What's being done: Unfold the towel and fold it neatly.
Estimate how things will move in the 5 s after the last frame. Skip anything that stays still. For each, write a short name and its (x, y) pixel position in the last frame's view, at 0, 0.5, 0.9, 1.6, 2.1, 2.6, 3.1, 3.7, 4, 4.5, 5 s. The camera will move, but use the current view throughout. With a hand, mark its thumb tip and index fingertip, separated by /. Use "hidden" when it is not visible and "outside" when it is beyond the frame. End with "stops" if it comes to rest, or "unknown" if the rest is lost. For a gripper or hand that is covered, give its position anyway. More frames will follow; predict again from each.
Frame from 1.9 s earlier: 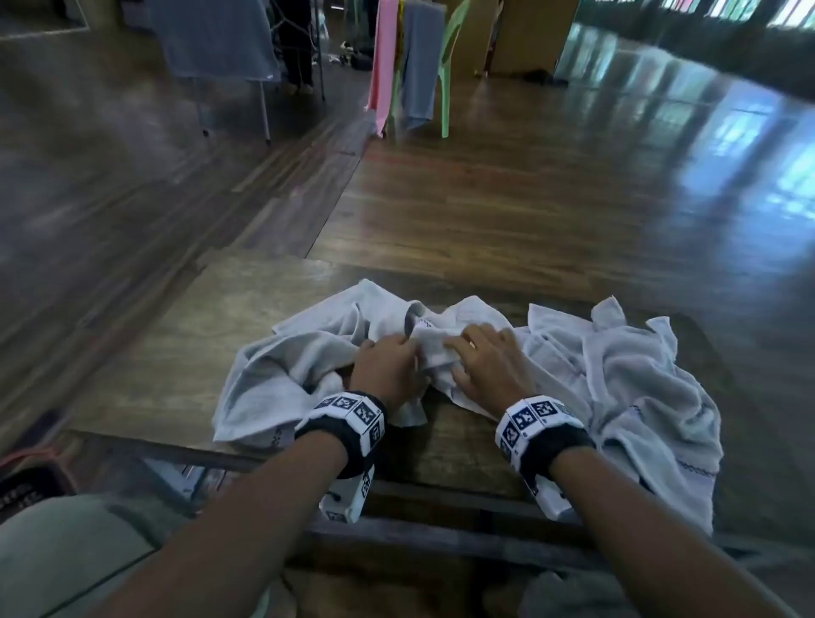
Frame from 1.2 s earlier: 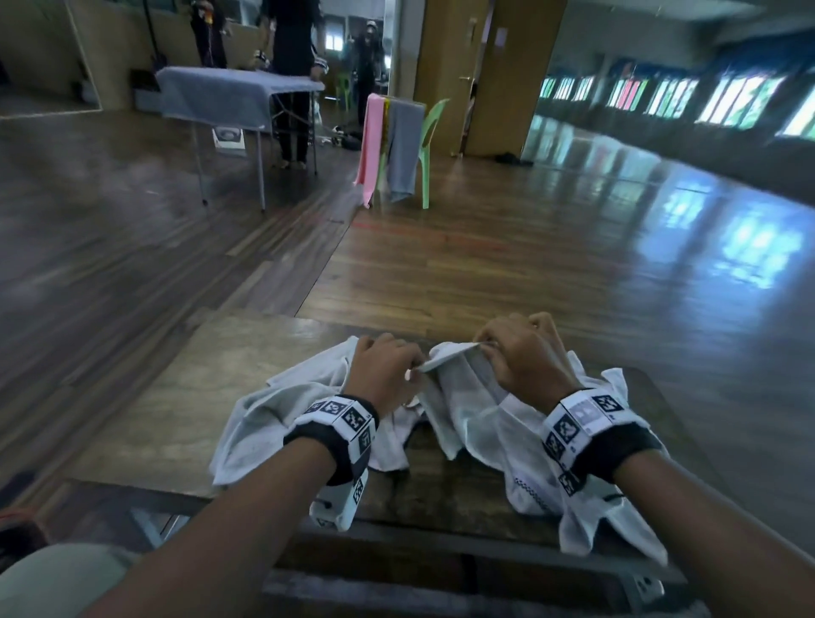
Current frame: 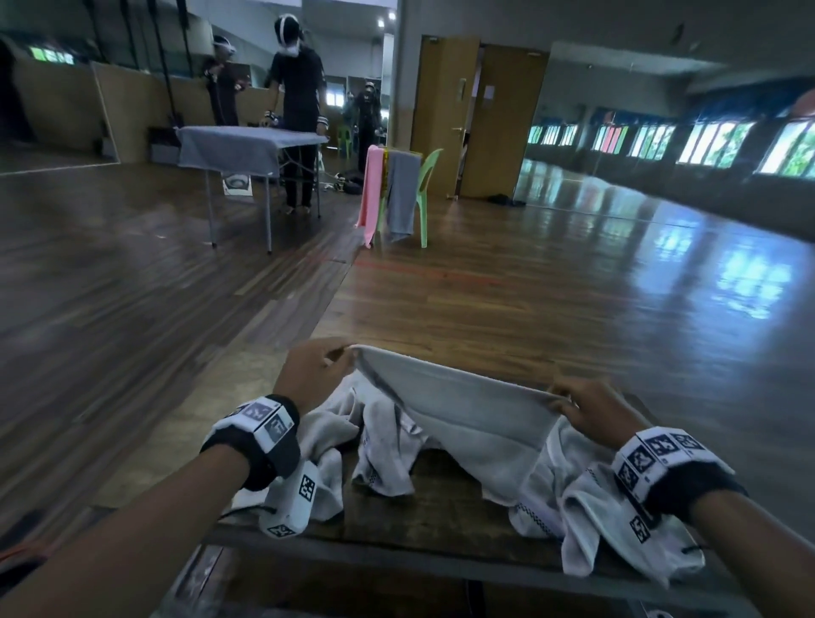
light grey towel with checkered stripe: (471, 427) (488, 305) (501, 244) (497, 222) (444, 318) (416, 404) (411, 460) (411, 438) (408, 441) (408, 449) (407, 453)
left hand: (358, 349)/(361, 353) (330, 170)/(339, 173) (320, 10)/(323, 34) outside (318, 115)/(323, 123) (323, 269)/(329, 261) (316, 509)/(313, 513) (326, 453)/(327, 459) (313, 462)/(313, 465) (313, 514)/(316, 516) (302, 555)/(309, 526)
right hand: (551, 404)/(549, 405) (606, 205)/(612, 201) (713, 50)/(723, 48) outside (584, 153)/(591, 150) (533, 307)/(531, 307) (504, 524)/(505, 534) (488, 464)/(483, 468) (514, 464)/(506, 467) (517, 544)/(503, 536) (513, 581)/(506, 545)

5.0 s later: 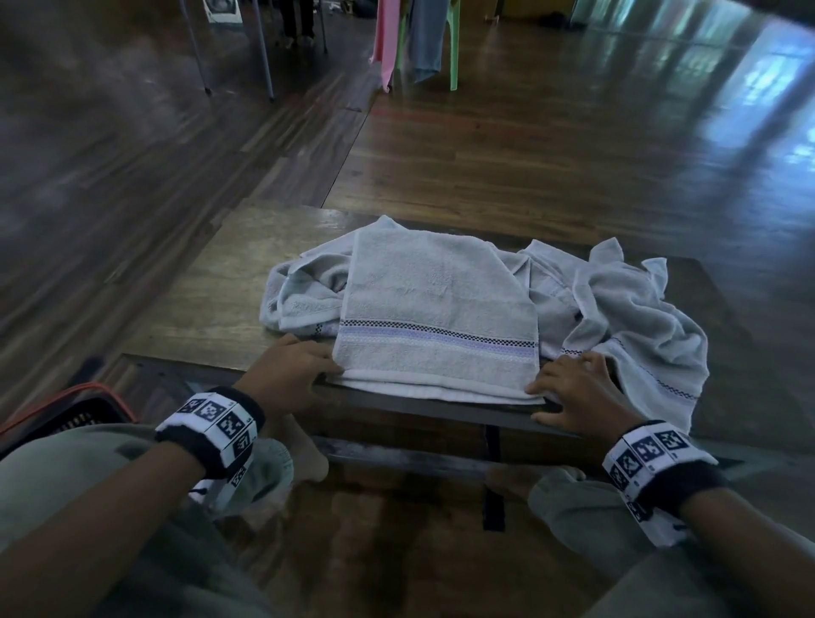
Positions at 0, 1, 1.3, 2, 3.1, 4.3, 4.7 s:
light grey towel with checkered stripe: (437, 315) (484, 182) (510, 178) (441, 336) (434, 348) (446, 386) (447, 337)
left hand: (332, 405)/(337, 380) (348, 101)/(339, 99) outside (338, 299)/(335, 299) (325, 375)/(324, 380) (338, 336)/(336, 336) (348, 280)/(352, 280)
right hand: (540, 433)/(536, 403) (665, 165)/(668, 151) (789, 28)/(794, 4) (574, 326)/(566, 319) (540, 398)/(541, 404) (562, 355)/(563, 360) (557, 303)/(550, 298)

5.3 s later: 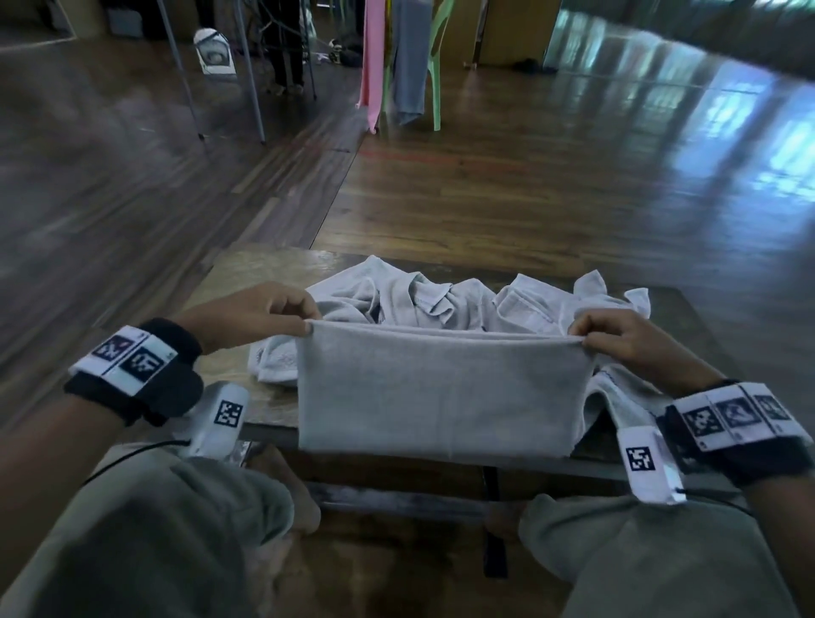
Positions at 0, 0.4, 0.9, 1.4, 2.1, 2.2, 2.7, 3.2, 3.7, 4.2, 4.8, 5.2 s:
light grey towel with checkered stripe: (441, 390) (432, 413) (423, 415) (423, 415) (432, 414) (432, 413) (430, 409) (379, 384) (375, 382) (399, 382) (394, 390) (378, 393)
left hand: (317, 333)/(317, 334) (342, 350)/(346, 354) (385, 360)/(384, 364) (380, 352)/(377, 360) (350, 350)/(349, 356) (350, 348)/(349, 355) (440, 420)/(419, 387) (380, 384)/(373, 351) (469, 472)/(466, 433) (490, 440)/(485, 431) (409, 419)/(401, 414) (328, 400)/(325, 394)
right hand: (576, 344)/(571, 351) (535, 360)/(529, 363) (462, 367)/(458, 369) (472, 362)/(469, 365) (498, 359)/(497, 365) (498, 359)/(496, 363) (441, 419)/(453, 385) (467, 387)/(468, 357) (480, 364)/(476, 367) (497, 342)/(493, 336) (458, 340)/(443, 331) (369, 332)/(375, 337)

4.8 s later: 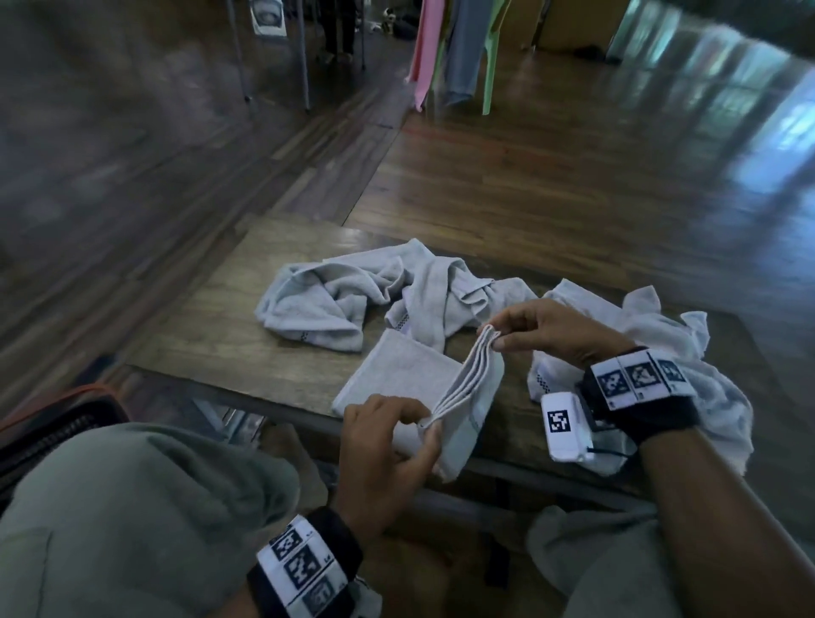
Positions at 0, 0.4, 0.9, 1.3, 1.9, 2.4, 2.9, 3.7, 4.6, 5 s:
light grey towel with checkered stripe: (424, 392) (405, 390) (399, 397) (397, 399) (390, 385) (464, 402) (463, 419) (465, 415) stops
left hand: (440, 428)/(431, 421) (352, 391)/(350, 385) (337, 394)/(336, 394) (348, 389)/(336, 394) (330, 369)/(323, 362) (418, 343)/(414, 333) (425, 358)/(432, 357) (422, 355)/(421, 362) (446, 402)/(438, 361) (424, 388)/(408, 359)
right hand: (498, 346)/(483, 335) (401, 324)/(406, 329) (387, 329)/(390, 333) (390, 334)/(400, 345) (399, 325)/(398, 307) (517, 360)/(508, 348) (509, 374)/(508, 365) (505, 371)/(506, 368) (490, 400)/(499, 367) (506, 400)/(524, 377)

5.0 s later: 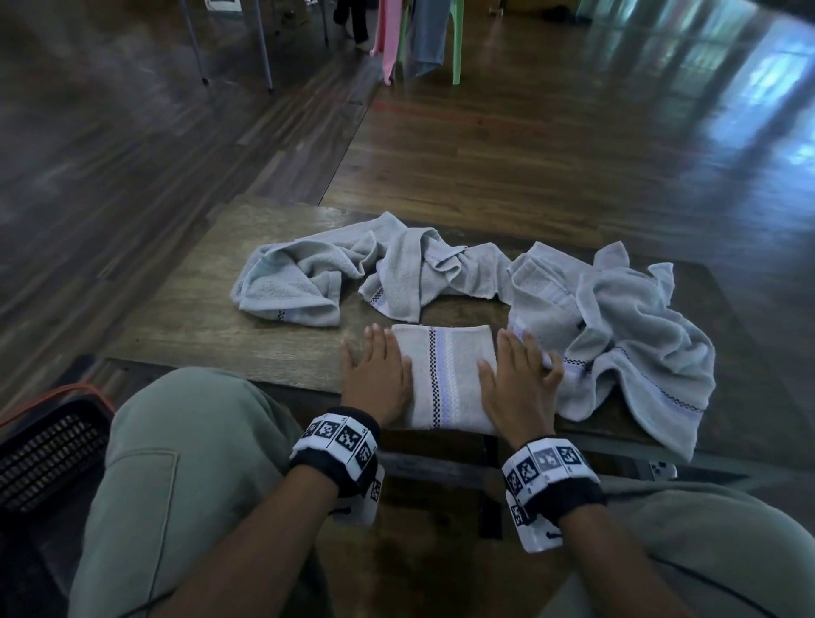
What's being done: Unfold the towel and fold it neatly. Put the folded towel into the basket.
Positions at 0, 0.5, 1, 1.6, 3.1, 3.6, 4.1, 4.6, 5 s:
light grey towel with checkered stripe: (443, 376) (445, 378) (443, 377) (443, 378) outside outside (77, 516) (99, 502) (88, 503)
left hand: (405, 355)/(389, 329) (408, 358)/(397, 360) (401, 350)/(398, 364) (400, 353)/(393, 345) outside outside (26, 548)/(40, 541) (52, 529)/(50, 527) (50, 520)/(31, 506)
right hand: (485, 360)/(502, 337) (480, 367)/(486, 385) (481, 364)/(485, 378) (492, 377)/(486, 375) outside outside (103, 479)/(106, 491) (124, 466)/(126, 473) (101, 487)/(90, 463)

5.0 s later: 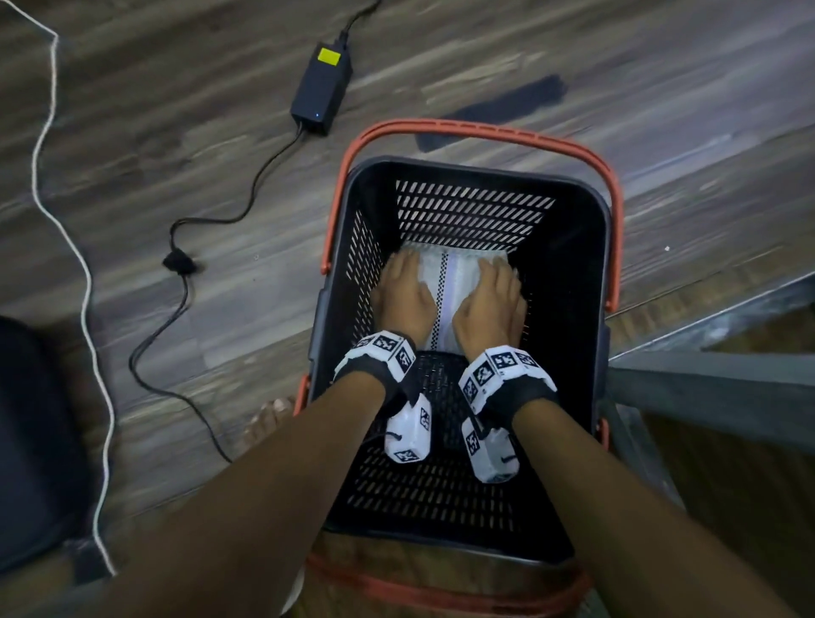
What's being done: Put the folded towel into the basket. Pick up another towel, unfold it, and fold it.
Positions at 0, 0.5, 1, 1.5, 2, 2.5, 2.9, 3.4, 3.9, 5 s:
left hand: (417, 282)/(414, 244) (438, 286)/(426, 250) (440, 303)/(423, 314) unknown
right hand: (477, 301)/(487, 257) (466, 298)/(483, 263) (497, 324)/(491, 299) unknown

